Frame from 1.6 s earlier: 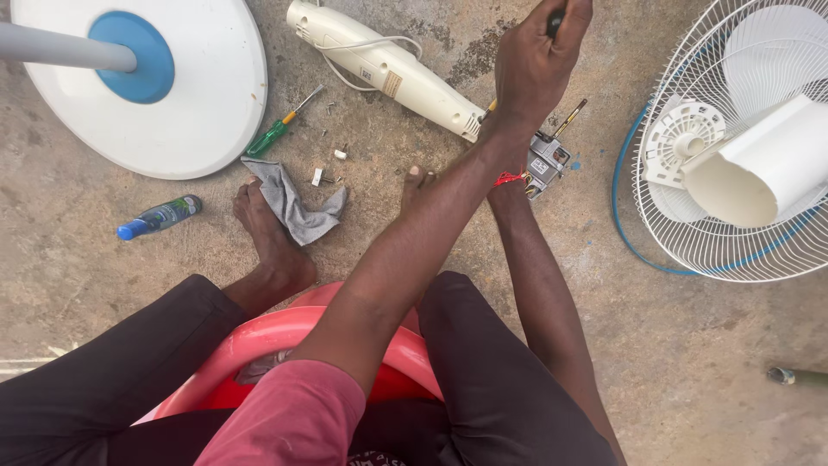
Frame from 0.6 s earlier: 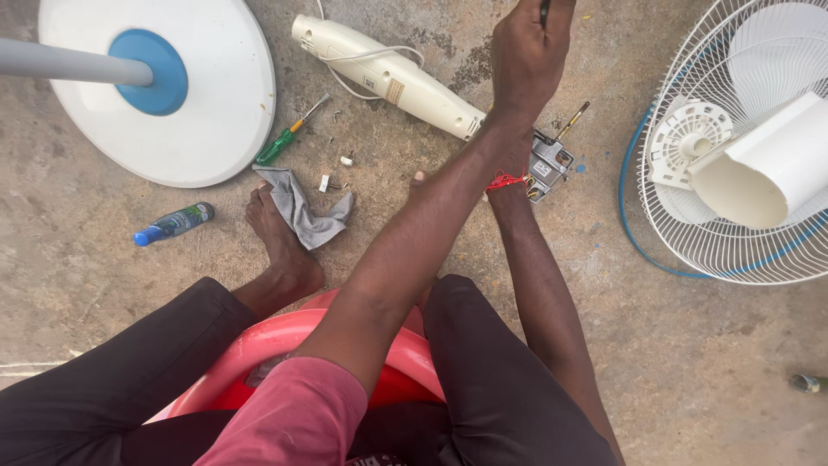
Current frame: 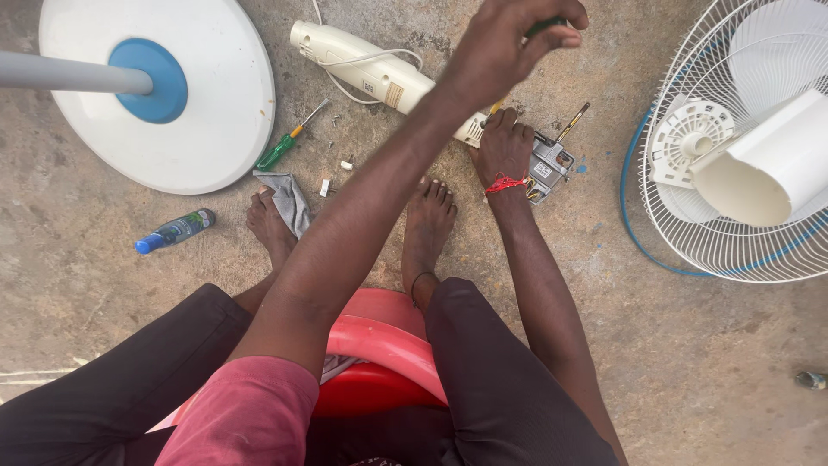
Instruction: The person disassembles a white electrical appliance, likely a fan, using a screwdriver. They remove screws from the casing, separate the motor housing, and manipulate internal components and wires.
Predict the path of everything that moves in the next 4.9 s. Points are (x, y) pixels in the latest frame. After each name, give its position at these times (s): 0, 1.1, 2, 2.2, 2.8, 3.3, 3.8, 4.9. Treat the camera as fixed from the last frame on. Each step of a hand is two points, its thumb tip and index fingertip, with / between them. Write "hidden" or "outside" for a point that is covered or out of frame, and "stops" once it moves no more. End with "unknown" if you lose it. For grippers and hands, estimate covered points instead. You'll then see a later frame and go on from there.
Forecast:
large green-handled screwdriver with yellow shaft: (533, 39) (550, 40) (541, 46) (539, 59) (531, 58) (530, 54) (532, 58) (534, 68)
left hand: (580, 40)/(579, 20) (573, 47)/(584, 5) (572, 56)/(553, 19) (541, 56)/(559, 17) (542, 69)/(554, 23) (543, 66)/(552, 20) (546, 80)/(548, 31) (541, 74)/(554, 46)
right hand: (468, 149)/(499, 125) (464, 145)/(495, 123) (501, 95)/(513, 88) (508, 95)/(519, 78) (510, 96)/(511, 80) (509, 92)/(509, 80) (507, 97)/(514, 80) (473, 148)/(500, 117)

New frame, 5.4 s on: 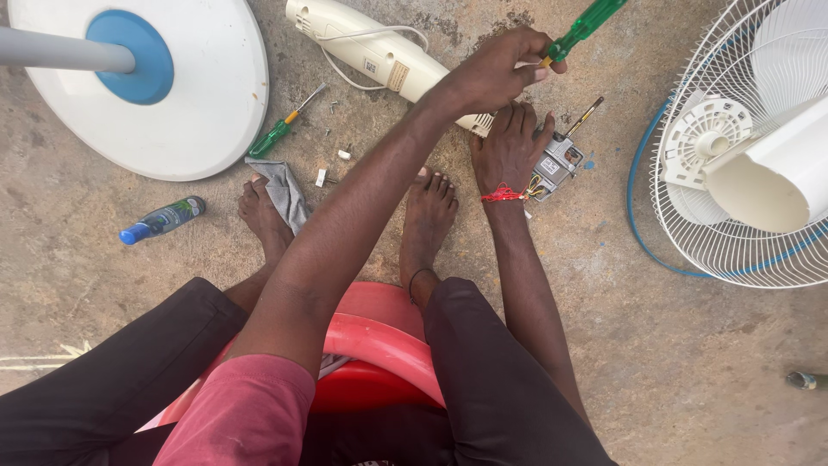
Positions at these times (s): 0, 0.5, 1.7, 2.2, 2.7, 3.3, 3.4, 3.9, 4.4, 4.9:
large green-handled screwdriver with yellow shaft: (551, 57) (542, 58) (541, 55) (498, 17) (430, 134) (436, 136) (437, 135) (441, 137) (439, 135) (433, 136)
left hand: (551, 73)/(557, 60) (543, 90)/(544, 60) (537, 80)/(551, 69) (509, 37)/(513, 30) (458, 132)/(458, 126) (476, 133)/(464, 134) (475, 132)/(467, 136) (466, 123)/(462, 131) (473, 131)/(457, 133) (467, 129)/(453, 138)
right hand: (476, 138)/(506, 108) (476, 139)/(508, 107) (476, 136)/(511, 101) (477, 141)/(515, 94) (473, 144)/(502, 99) (481, 146)/(499, 107) (481, 143)/(499, 107) (495, 115)/(500, 110) (496, 111)/(501, 104) (547, 70)/(547, 65)

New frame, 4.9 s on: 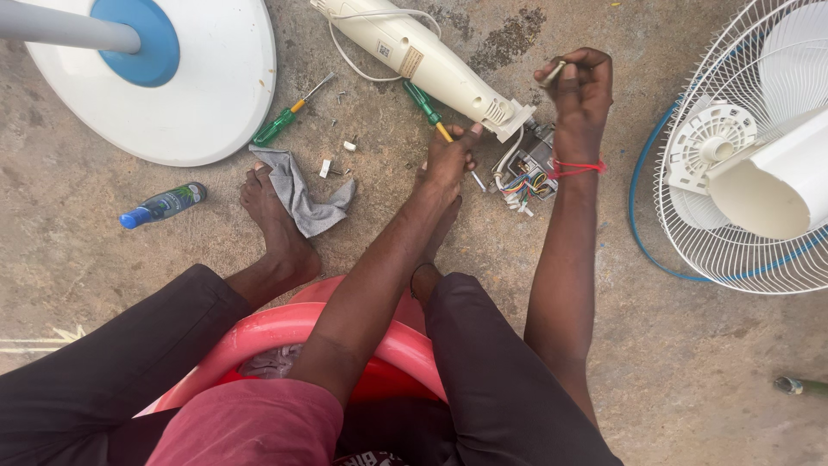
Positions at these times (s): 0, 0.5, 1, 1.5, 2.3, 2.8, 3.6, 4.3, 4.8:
large green-handled screwdriver with yellow shaft: (442, 131) (392, 128) (467, 151) (476, 138) (382, 116) (314, 135) (379, 165) (369, 168) (370, 169)
long metal bolt: (552, 74) hidden hidden hidden hidden (347, 141) (351, 147) (355, 155) (355, 155)
left hand: (477, 125)/(463, 133) (406, 130)/(403, 159) (465, 148)/(479, 133) (475, 136)/(489, 132) (392, 132)/(392, 116) (330, 144)/(323, 129) (392, 164)/(389, 155) (402, 169)/(400, 153) (394, 169)/(385, 164)
right hand: (564, 67)/(564, 62) (494, 141)/(519, 136) (509, 121)/(530, 102) (616, 103)/(616, 108) (444, 155)/(441, 151) (365, 165)/(361, 123) (493, 133)/(500, 110) (490, 136)/(500, 108) (481, 139)/(507, 97)

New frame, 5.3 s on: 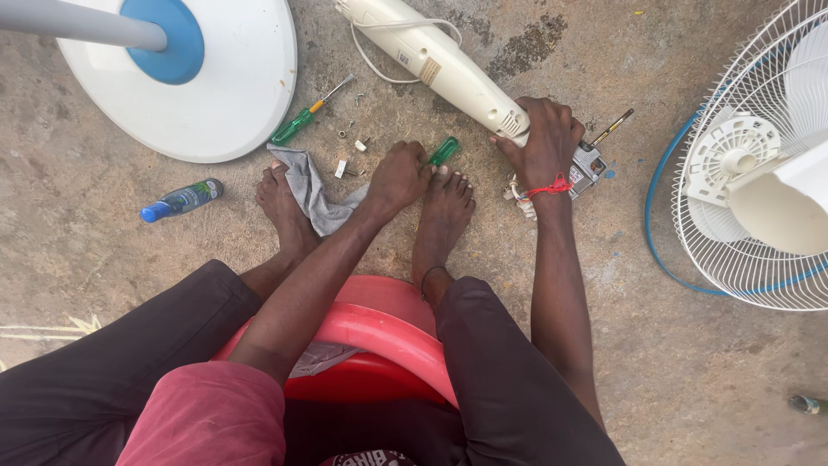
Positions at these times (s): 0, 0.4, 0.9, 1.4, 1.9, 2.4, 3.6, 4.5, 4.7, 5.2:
white fan control column housing: (435, 61) (421, 74) (425, 79) (418, 90) (416, 85) (417, 74) (408, 92) (434, 69) (449, 55) (436, 59)
metal fan motor with wires: (582, 167) (582, 167) (578, 175) (565, 175) (581, 169) (588, 147) (558, 173) (585, 143) (597, 128) (599, 116)
left hand: (431, 164)/(420, 159) (418, 81)/(372, 69) (451, 89)/(412, 77) (441, 104)/(413, 82) (435, 98)/(427, 74) (433, 94)/(433, 57) (429, 115)/(419, 96) (476, 120)/(491, 78) (478, 93)/(506, 47) (473, 73)/(503, 45)
right hand: (487, 146)/(515, 103) (486, 157)/(510, 113) (484, 171)/(514, 122) (606, 142)/(584, 144) (633, 137)/(610, 133) (624, 157)/(616, 134) (529, 197)/(572, 143) (611, 122)/(627, 106) (641, 98)/(641, 91) (611, 99)/(635, 89)

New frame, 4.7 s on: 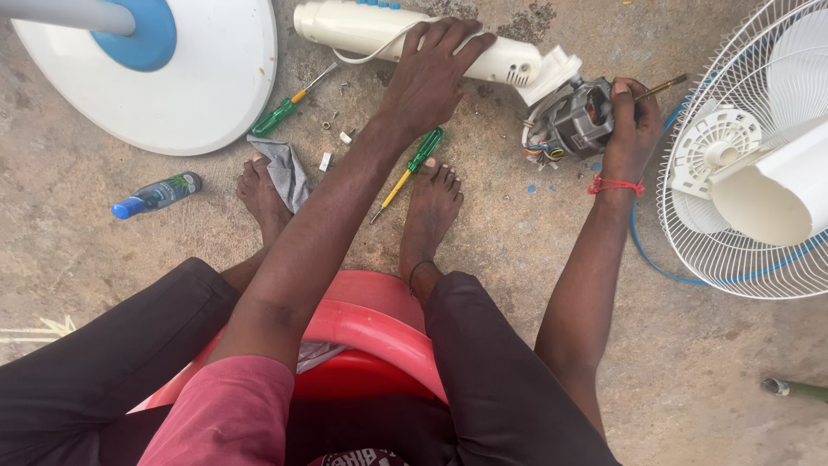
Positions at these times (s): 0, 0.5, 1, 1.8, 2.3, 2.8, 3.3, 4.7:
large green-handled screwdriver with yellow shaft: (409, 172) (409, 172) (409, 172) (409, 172) (421, 146) (167, 7) (191, 76) (212, 64)
white fan control column housing: (428, 44) (415, 47) (416, 53) (418, 54) (418, 54) (398, 34) (418, 25) (409, 28)
metal fan motor with wires: (577, 120) (579, 108) (577, 105) (578, 107) (581, 82) stops
left hand: (459, 84)/(487, 36) (454, 63)/(484, 34) (288, 41)/(285, 47) (329, 80)/(322, 85) (424, 153)/(434, 109) (183, 22)/outside (181, 97)/(182, 87) (198, 72)/(213, 65)
right hand: (620, 90)/(619, 82) (590, 91)/(614, 80) (584, 91)/(614, 72) (582, 92)/(617, 74) (586, 135)/(647, 81) (380, 69)/outside (352, 59)/outside (344, 62)/outside

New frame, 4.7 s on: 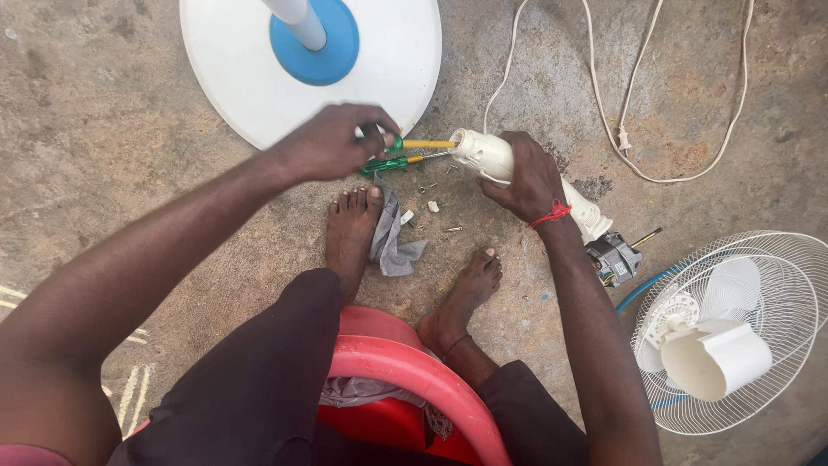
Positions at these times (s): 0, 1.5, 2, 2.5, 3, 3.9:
large green-handled screwdriver with yellow shaft: (401, 144) (406, 165) (386, 113) (448, 137) (460, 151) (419, 167)
white fan control column housing: (528, 179) (541, 177) (536, 190) (519, 203) (517, 212) (530, 230)
metal fan motor with wires: (613, 259) (616, 262) (612, 268) (617, 259) (595, 271) (559, 282)
left hand: (390, 145)/(391, 138) (405, 176)/(412, 163) (407, 149)/(392, 140) (466, 193)/(450, 164) (463, 215)/(463, 174) (375, 165)/(421, 156)
right hand: (481, 182)/(501, 138) (475, 170)/(511, 134) (475, 175)/(510, 136) (471, 222)/(494, 158) (477, 233)/(490, 186) (497, 253)/(503, 203)

